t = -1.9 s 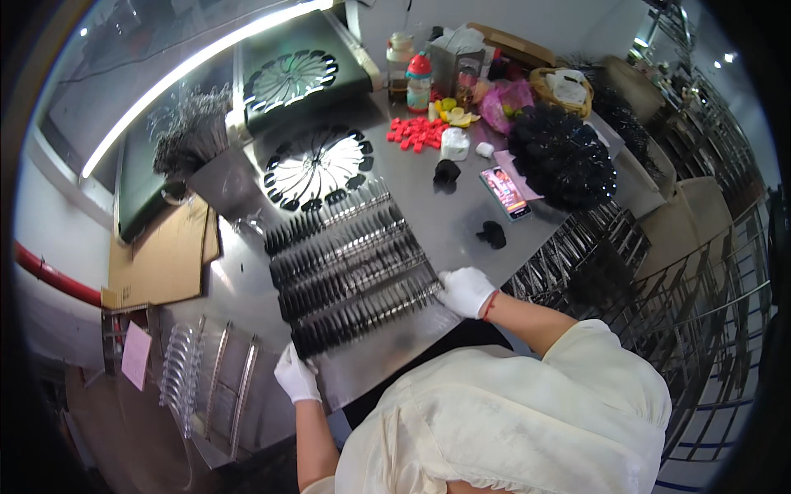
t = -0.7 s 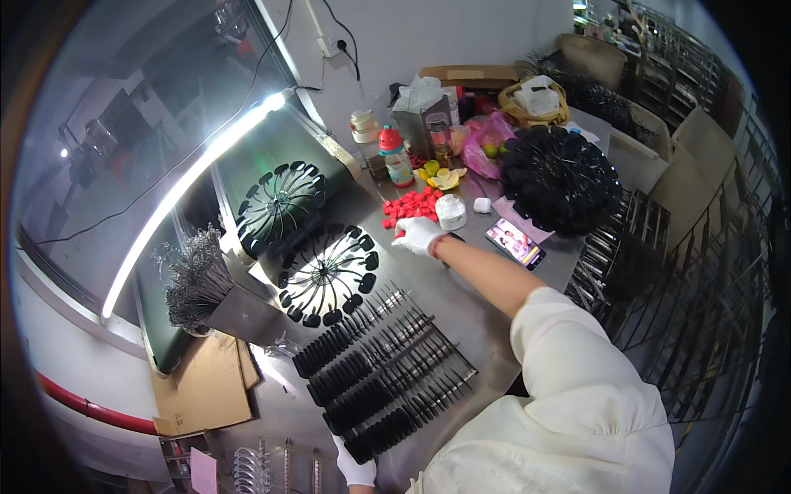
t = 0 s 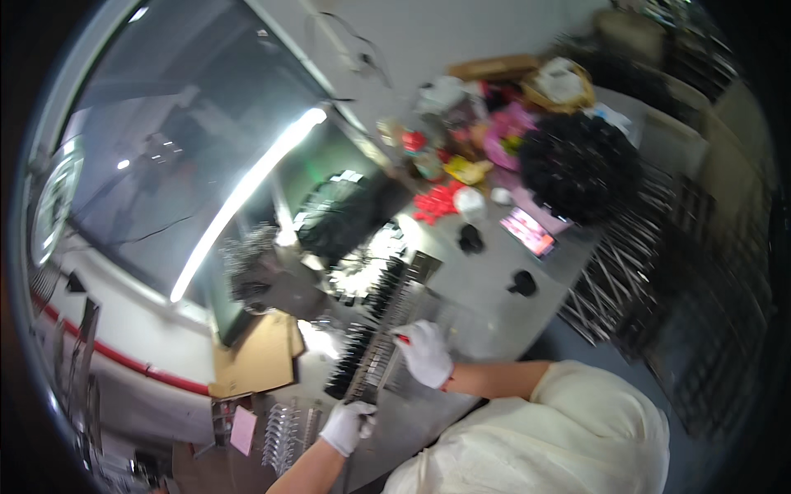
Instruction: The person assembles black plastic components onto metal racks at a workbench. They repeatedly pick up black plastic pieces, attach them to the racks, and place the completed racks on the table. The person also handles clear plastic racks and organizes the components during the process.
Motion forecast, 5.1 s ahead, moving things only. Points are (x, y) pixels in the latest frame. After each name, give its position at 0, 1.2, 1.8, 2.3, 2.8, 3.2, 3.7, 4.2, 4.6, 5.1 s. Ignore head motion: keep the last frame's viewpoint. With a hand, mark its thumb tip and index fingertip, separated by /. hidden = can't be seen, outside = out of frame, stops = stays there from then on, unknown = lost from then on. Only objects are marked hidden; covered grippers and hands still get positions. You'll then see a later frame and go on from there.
metal rack full of black pieces: (377, 331) (137, 259) (90, 201) (58, 291) (58, 291) hidden hidden hidden hidden hidden
metal rack with four slotted rails: hidden (67, 392) (67, 392) (65, 340) (152, 347) (402, 370) (436, 355) (422, 348) stops
small red clip: (403, 338) (62, 225) (49, 266) (43, 293) hidden hidden hidden hidden hidden hidden
stack of black plastic pieces: (470, 240) (470, 240) (470, 240) (470, 240) (470, 240) (470, 240) (469, 241) (397, 389) (405, 408) (403, 393)
left hand: (371, 406)/(370, 410) (273, 452)/(302, 417) (120, 426)/(96, 424) (67, 363)/(47, 361) (107, 383)/(101, 373) (324, 380)/(347, 393) (372, 375)/(365, 387) (419, 401)/(422, 377) (434, 411)/(445, 405) (422, 402)/(420, 385)
right hand: (399, 344)/(397, 332) (97, 165)/(79, 163) (49, 168)/(77, 149) unknown

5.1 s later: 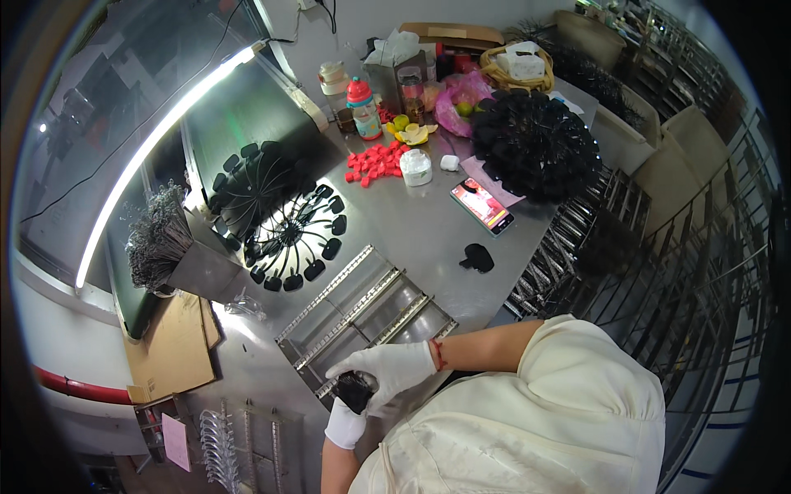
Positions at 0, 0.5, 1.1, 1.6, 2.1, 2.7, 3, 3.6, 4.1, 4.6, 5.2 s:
stack of black plastic pieces: (355, 390) (407, 159) (291, 309) (280, 332) (305, 299) (273, 319) stops
second stack of black plastic pieces: hidden (294, 369) (304, 399) (308, 399) (292, 401) (306, 381) (335, 346) (308, 295) (334, 263) stops
left hand: (371, 395)/(365, 376) (312, 350)/(326, 346) (320, 374)/(324, 362) (330, 372)/(322, 359) (314, 378)/(300, 363) (328, 369)/(316, 345) (380, 360)/(390, 357) (315, 334)/(279, 310) (310, 339)/(276, 313) (371, 295)/(343, 256) (175, 268)/(162, 272)
right hand: (371, 408)/(331, 374) (400, 173)/(402, 149) (312, 320)/(291, 300) (310, 338)/(286, 331) (342, 300)/(316, 278) (371, 353)/(329, 318) (365, 359)/(334, 334) (340, 303)/(319, 298) (376, 272)/(349, 258) (381, 253)/(357, 228) (413, 358)/(429, 332)

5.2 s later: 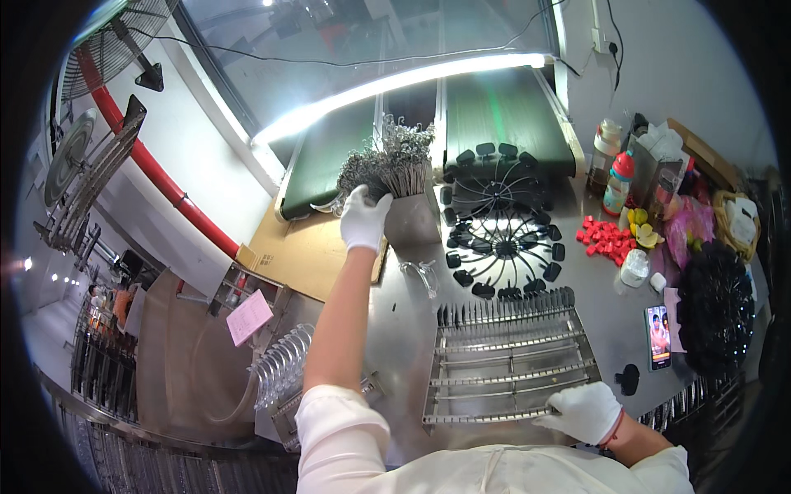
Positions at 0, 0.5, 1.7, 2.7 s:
metal rack with four slotted rails: (510, 358) (518, 372) (533, 396) (527, 394)
thin metal rod: hidden (268, 273) (384, 314) hidden
left hand: (387, 198)/(369, 192) (246, 268)/(248, 260) (362, 298)/(373, 302) (444, 333)/(451, 344)
right hand: (537, 424)/(561, 412) (537, 438)/(560, 430) (552, 463)/(573, 456) (552, 459)/(579, 448)

